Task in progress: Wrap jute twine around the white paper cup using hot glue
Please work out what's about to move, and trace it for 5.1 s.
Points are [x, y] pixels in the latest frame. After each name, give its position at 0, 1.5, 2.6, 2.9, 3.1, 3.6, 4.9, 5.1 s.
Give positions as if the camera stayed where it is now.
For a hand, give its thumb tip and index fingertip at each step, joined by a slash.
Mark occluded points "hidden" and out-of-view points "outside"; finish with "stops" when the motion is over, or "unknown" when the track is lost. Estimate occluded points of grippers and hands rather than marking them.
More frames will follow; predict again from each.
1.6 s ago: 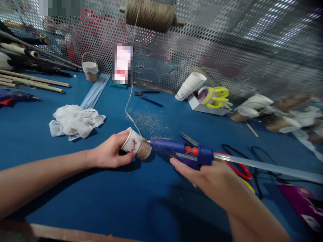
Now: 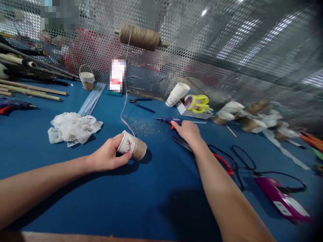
strand of jute twine: [123, 111] [136, 112] [133, 111] [134, 110] [135, 110] [133, 111] stops
left hand: [131, 154]/[132, 151] [132, 152]/[132, 155] [131, 157]/[128, 162] [130, 156]/[128, 161] [131, 155]/[129, 160] [129, 158]/[125, 164] [134, 148]/[130, 147] [133, 147]/[129, 148]
right hand: [172, 120]/[171, 118] [140, 133]/[144, 137] [136, 135]/[140, 139] [139, 131]/[141, 138] [140, 131]/[142, 137] [136, 133]/[139, 140] [137, 136]/[139, 139] [136, 136]/[139, 139]

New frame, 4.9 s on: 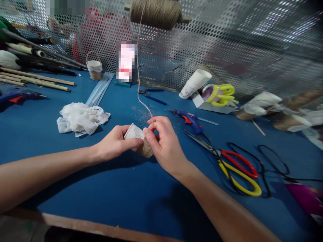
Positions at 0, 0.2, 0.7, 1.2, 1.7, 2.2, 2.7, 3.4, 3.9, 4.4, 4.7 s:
white paper cup partly wrapped in twine: [138, 140] [138, 139] [137, 139] [136, 140] [142, 142] [142, 144] [143, 151] [144, 148] [143, 145] stops
blue hot glue gun: [189, 118] [189, 118] [189, 118] [189, 118] [189, 118] [189, 118] [189, 118] [188, 118] [214, 116] [200, 152] [197, 158]
strand of jute twine: [140, 101] [142, 100] [143, 100] [141, 100] [140, 102] [140, 102] [130, 102] [140, 104] stops
left hand: [143, 142]/[139, 141] [142, 141]/[138, 141] [142, 142]/[138, 142] [140, 145]/[138, 145] [142, 148]/[140, 146] [142, 151]/[138, 156] [142, 157]/[131, 162] [143, 155]/[138, 159] [143, 152]/[138, 158] [142, 152]/[140, 157] [142, 152]/[143, 154]
right hand: [146, 129]/[148, 133] [146, 129]/[148, 133] [145, 130]/[148, 133] [144, 132]/[147, 135] [163, 114]/[161, 117] [174, 119]/[172, 118] [128, 131]/[127, 134] [188, 119]/[187, 117] [195, 127]/[197, 130] [184, 157]/[202, 177] [188, 165]/[185, 173]

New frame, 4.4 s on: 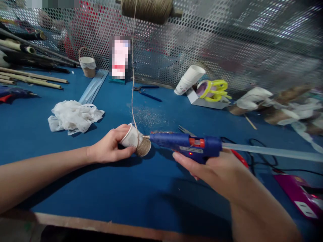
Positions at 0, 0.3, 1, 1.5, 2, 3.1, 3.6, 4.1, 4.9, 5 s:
blue hot glue gun: [190, 145] [187, 151] [187, 152] [188, 151] [188, 151] [186, 145] [189, 148] [187, 144] stops
left hand: [135, 148]/[133, 152] [135, 148]/[137, 150] [133, 141]/[138, 145] [133, 142]/[138, 149] [134, 143]/[137, 150] [133, 144]/[130, 152] stops
right hand: [175, 151]/[192, 170] [179, 158]/[177, 167] [176, 158]/[177, 165] [177, 159]/[180, 169] [177, 161]/[178, 168] [178, 152]/[193, 176] [179, 156]/[203, 185] [177, 150]/[194, 173] [177, 155]/[201, 181] unknown

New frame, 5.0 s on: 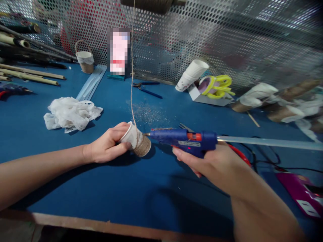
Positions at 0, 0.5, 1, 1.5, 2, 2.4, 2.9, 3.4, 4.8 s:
blue hot glue gun: [190, 142] [188, 141] [186, 150] [190, 143] [183, 136] [188, 123] [180, 108] [180, 111] [180, 111]
strand of jute twine: [131, 97] [131, 97] [131, 97] [131, 97] [131, 97] [131, 97] [131, 97] [124, 86] [147, 90]
left hand: [131, 142]/[130, 151] [131, 141]/[129, 149] [131, 139]/[135, 146] [132, 141]/[129, 150] [131, 142]/[129, 150] [131, 140]/[130, 148] [129, 137]/[128, 146] [129, 136]/[131, 140] [131, 145]/[126, 152]

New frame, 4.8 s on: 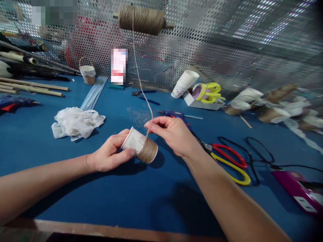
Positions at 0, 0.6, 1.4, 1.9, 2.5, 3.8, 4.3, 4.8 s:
white paper cup partly wrapped in twine: [140, 145] [140, 145] [139, 142] [135, 142] [131, 145] [135, 148] [140, 157] [140, 154]
spool of jute twine: [142, 20] [142, 20] [142, 20] [142, 20] [142, 20] [140, 8] [134, 7] [140, 19]
strand of jute twine: [147, 101] [144, 101] [145, 100] [142, 100] [138, 101] [140, 96] [136, 104] [142, 94]
left hand: [136, 150]/[131, 157] [134, 150]/[129, 157] [138, 138]/[138, 142] [137, 139]/[135, 140] [135, 141]/[131, 144] [138, 148]/[137, 147] [142, 157]/[143, 157] [144, 154]/[145, 155]
right hand: [144, 124]/[146, 127] [140, 128]/[142, 131] [143, 126]/[147, 133] [140, 130]/[143, 135] [137, 133]/[139, 139] [143, 129]/[136, 132] [153, 137]/[145, 141] [135, 85]/[136, 84]

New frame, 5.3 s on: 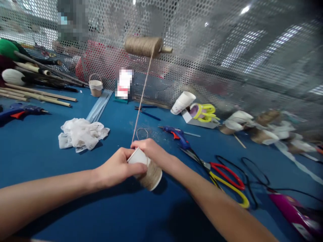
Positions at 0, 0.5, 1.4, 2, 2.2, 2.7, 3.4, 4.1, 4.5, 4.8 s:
white paper cup partly wrapped in twine: [145, 169] [146, 168] [143, 162] stops
blue hot glue gun: [177, 134] [177, 134] [177, 134] [193, 147] [191, 159] [188, 172] [189, 173] stops
spool of jute twine: [144, 46] [150, 54] stops
strand of jute twine: [138, 116] [143, 121] stops
left hand: [147, 170]/[142, 172] [148, 173]/[145, 178] [145, 165]/[142, 166] [142, 163]/[141, 164] [143, 164]/[141, 167] [143, 163]/[143, 164] [144, 164]/[143, 163] [144, 164]/[144, 162] [144, 164]/[143, 164] [144, 166]/[142, 167]
right hand: [132, 150]/[131, 150] [154, 146]/[147, 154] [177, 131]/[177, 129] [183, 155]/[183, 160] [178, 169]/[175, 171] [178, 180]/[177, 185] [179, 182]/[178, 184] [180, 184]/[179, 185] [180, 183]/[179, 185] [180, 179]/[179, 185]

